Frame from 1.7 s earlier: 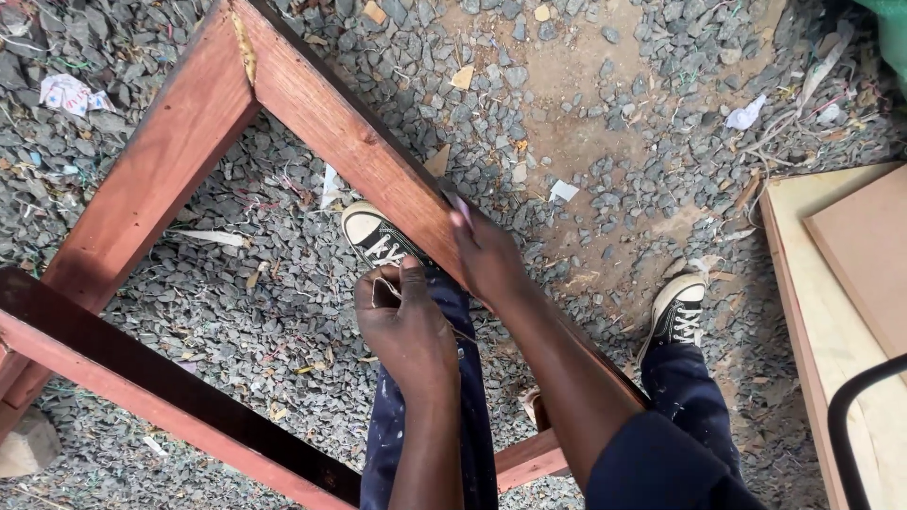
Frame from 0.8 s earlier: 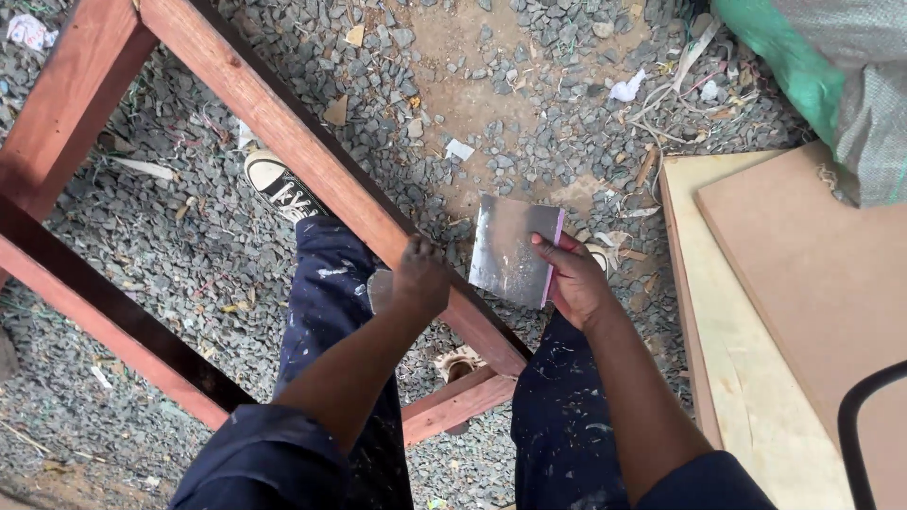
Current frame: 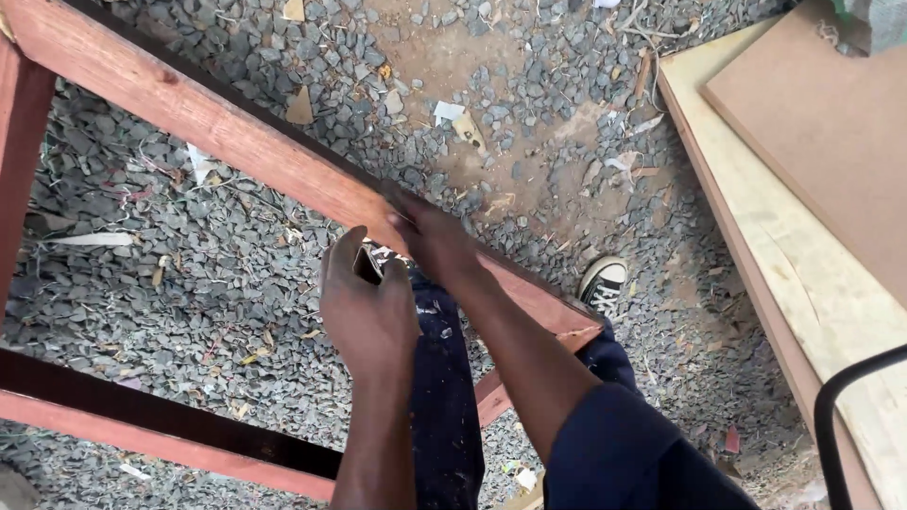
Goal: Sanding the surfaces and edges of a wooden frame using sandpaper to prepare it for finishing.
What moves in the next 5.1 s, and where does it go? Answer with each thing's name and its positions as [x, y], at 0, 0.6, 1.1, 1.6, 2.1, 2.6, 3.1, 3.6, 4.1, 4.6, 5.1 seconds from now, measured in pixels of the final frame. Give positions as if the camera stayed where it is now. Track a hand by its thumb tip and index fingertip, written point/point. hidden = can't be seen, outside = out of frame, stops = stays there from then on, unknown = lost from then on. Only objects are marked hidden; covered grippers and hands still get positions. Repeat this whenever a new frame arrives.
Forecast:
flat metal scraper with pink edge: [397, 203] [233, 133] [362, 95] [380, 101] [288, 88] [406, 90] [424, 99] [334, 84] [308, 94] [364, 83] [96, 66]
metal putty knife with folded handle: [368, 265] [176, 159] [205, 188] [213, 195] [173, 194] [361, 162] [372, 167] [80, 103] [53, 109] [167, 192] outside
left hand: [390, 273]/[364, 233] [190, 157]/[197, 138] [196, 163]/[145, 146] [207, 174]/[169, 142] [144, 158]/[127, 133] [365, 166]/[352, 122] [366, 172]/[365, 135] [93, 96]/[78, 55] [46, 73]/[37, 37] [145, 140]/[148, 130] outside
right hand: [384, 214]/[387, 184] [198, 136]/[228, 135] [348, 100]/[367, 100] [377, 104]/[396, 108] [249, 109]/[279, 130] [429, 107]/[409, 92] [458, 114]/[428, 100] [298, 110]/[298, 100] [263, 115]/[279, 119] [347, 112]/[353, 108] [40, 93]/[67, 91]

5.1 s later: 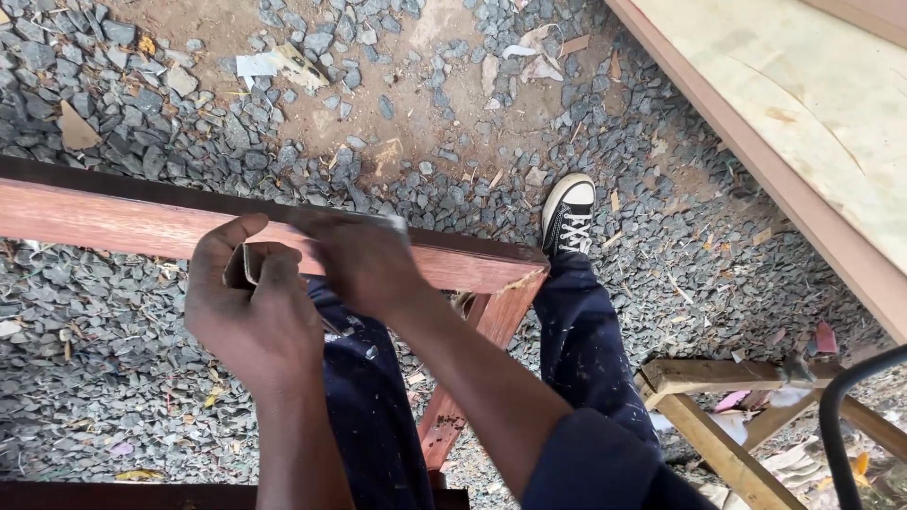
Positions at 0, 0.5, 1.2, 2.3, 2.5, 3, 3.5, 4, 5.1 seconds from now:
flat metal scraper with pink edge: [340, 220] [515, 249] [320, 214] [557, 259] [538, 303] [546, 249] [528, 309] [547, 244] [532, 269]
metal putty knife with folded handle: [252, 269] [286, 257] [217, 267] [509, 310] [517, 280] [524, 293] [516, 286] [534, 289] [508, 290]
left hand: [274, 269]/[263, 224] [311, 259]/[301, 218] [247, 264]/[226, 225] [507, 309]/[518, 266] [519, 282]/[534, 251] [537, 292]/[562, 254] [526, 273]/[538, 259] [548, 286]/[551, 265] [519, 270]/[528, 256]
right hand: [299, 241]/[306, 231] [523, 253]/[520, 241] [285, 235]/[295, 226] [550, 270]/[532, 269] [538, 316]/[518, 310] [556, 255]/[523, 254] [539, 324]/[512, 317] [560, 259]/[542, 246] [546, 282]/[512, 282]

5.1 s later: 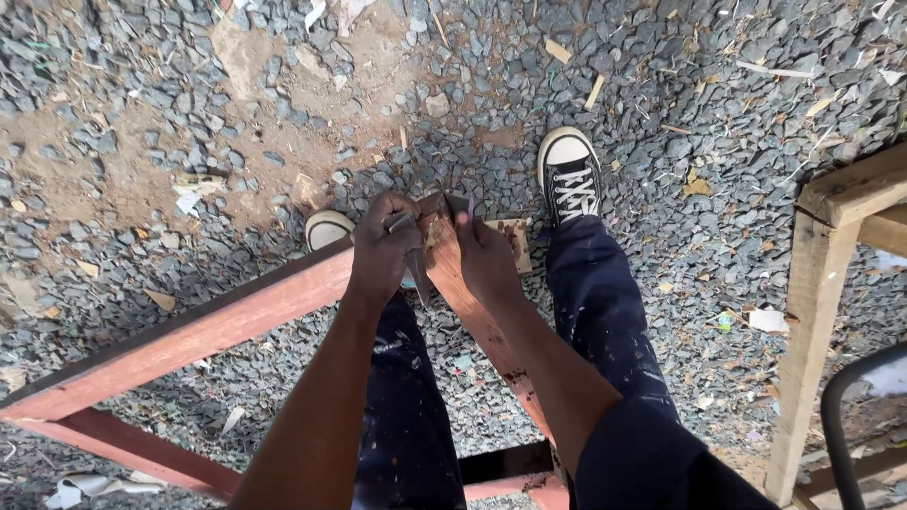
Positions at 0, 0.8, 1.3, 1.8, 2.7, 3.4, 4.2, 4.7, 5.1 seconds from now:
flat metal scraper with pink edge: [459, 208] [431, 172] [428, 207] [456, 198] [417, 181] [471, 188] [448, 201] [459, 214] [427, 196]
metal putty knife with folded handle: [412, 255] [420, 245] [374, 248] [369, 246] [352, 256] [323, 295] [399, 259] [396, 261] [396, 267]
left hand: [413, 230]/[416, 211] [427, 250]/[431, 194] [395, 236]/[396, 215] [377, 253]/[387, 206] [358, 244]/[357, 215] [326, 287]/[325, 252] [414, 253]/[417, 200] [417, 242]/[418, 176] [418, 259]/[414, 196]
right hand: [469, 216]/[459, 229] [436, 175]/[435, 197] [443, 221]/[431, 200] [465, 200]/[457, 227] [424, 195]/[432, 191] [462, 176]/[474, 181] [449, 219]/[444, 238] [474, 226]/[456, 242] [445, 206]/[438, 203]

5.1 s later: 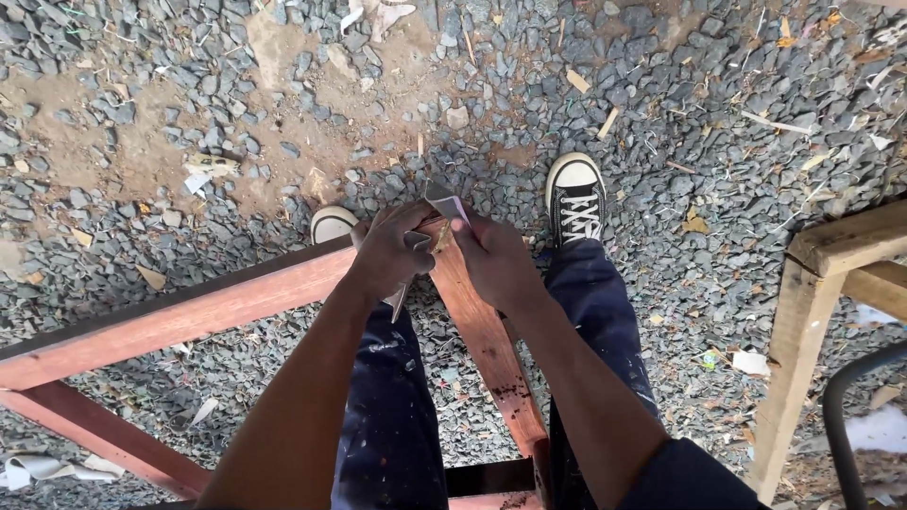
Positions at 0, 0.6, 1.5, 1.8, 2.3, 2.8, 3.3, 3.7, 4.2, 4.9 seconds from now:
flat metal scraper with pink edge: [446, 204] [455, 176] [487, 240] [564, 287] [519, 303] [560, 308] [538, 310] [520, 302] [525, 295] [535, 320]
metal putty knife with folded handle: [407, 269] [409, 265] [411, 284] [498, 410] [480, 357] [489, 356] [493, 349] [496, 356] [494, 342] [502, 340]
left hand: [429, 264]/[432, 203] [433, 265]/[440, 197] [434, 276]/[448, 206] [512, 384]/[496, 327] [489, 342]/[459, 306] [499, 338]/[472, 303] [508, 338]/[482, 305] [514, 342]/[485, 302] [512, 338]/[490, 302] [520, 337]/[499, 300]
right hand: [463, 214]/[455, 212] [464, 192]/[455, 210] [486, 250]/[480, 253] [569, 310]/[558, 303] [525, 317]/[520, 303] [571, 329]/[564, 298] [528, 325]/[512, 310] [524, 312]/[509, 297] [534, 271]/[516, 274] [539, 310]/[510, 334]

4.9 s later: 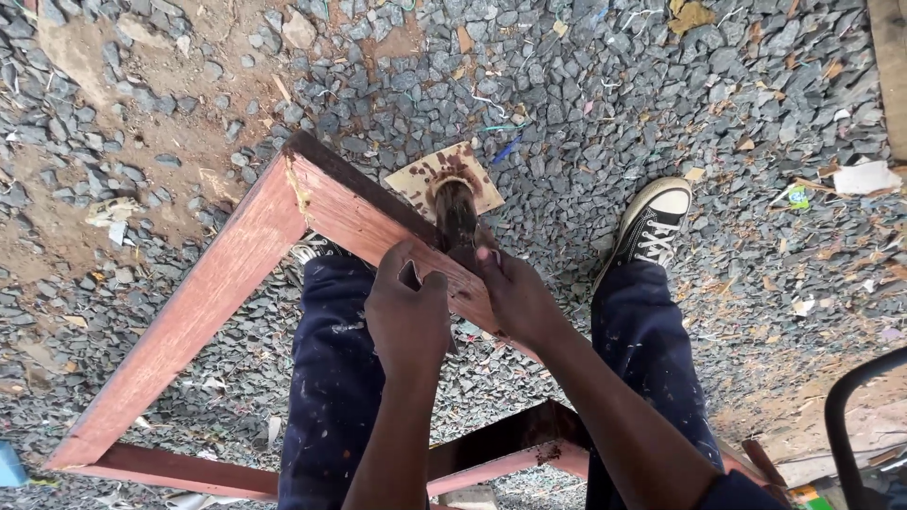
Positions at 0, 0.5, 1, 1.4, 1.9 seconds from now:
flat metal scraper with pink edge: [479, 249] [467, 234] [469, 216] [471, 232] [327, 152]
metal putty knife with folded handle: [422, 293] [431, 298] [434, 303] [429, 302] [388, 310]
left hand: [435, 283]/[410, 244] [442, 282]/[410, 241] [444, 283]/[414, 241] [439, 281]/[413, 243] [378, 277]/[375, 261]
right hand: [469, 237]/[463, 278] [463, 194]/[460, 206] [466, 222]/[461, 223] [484, 255]/[477, 278] [332, 184]/[341, 162]

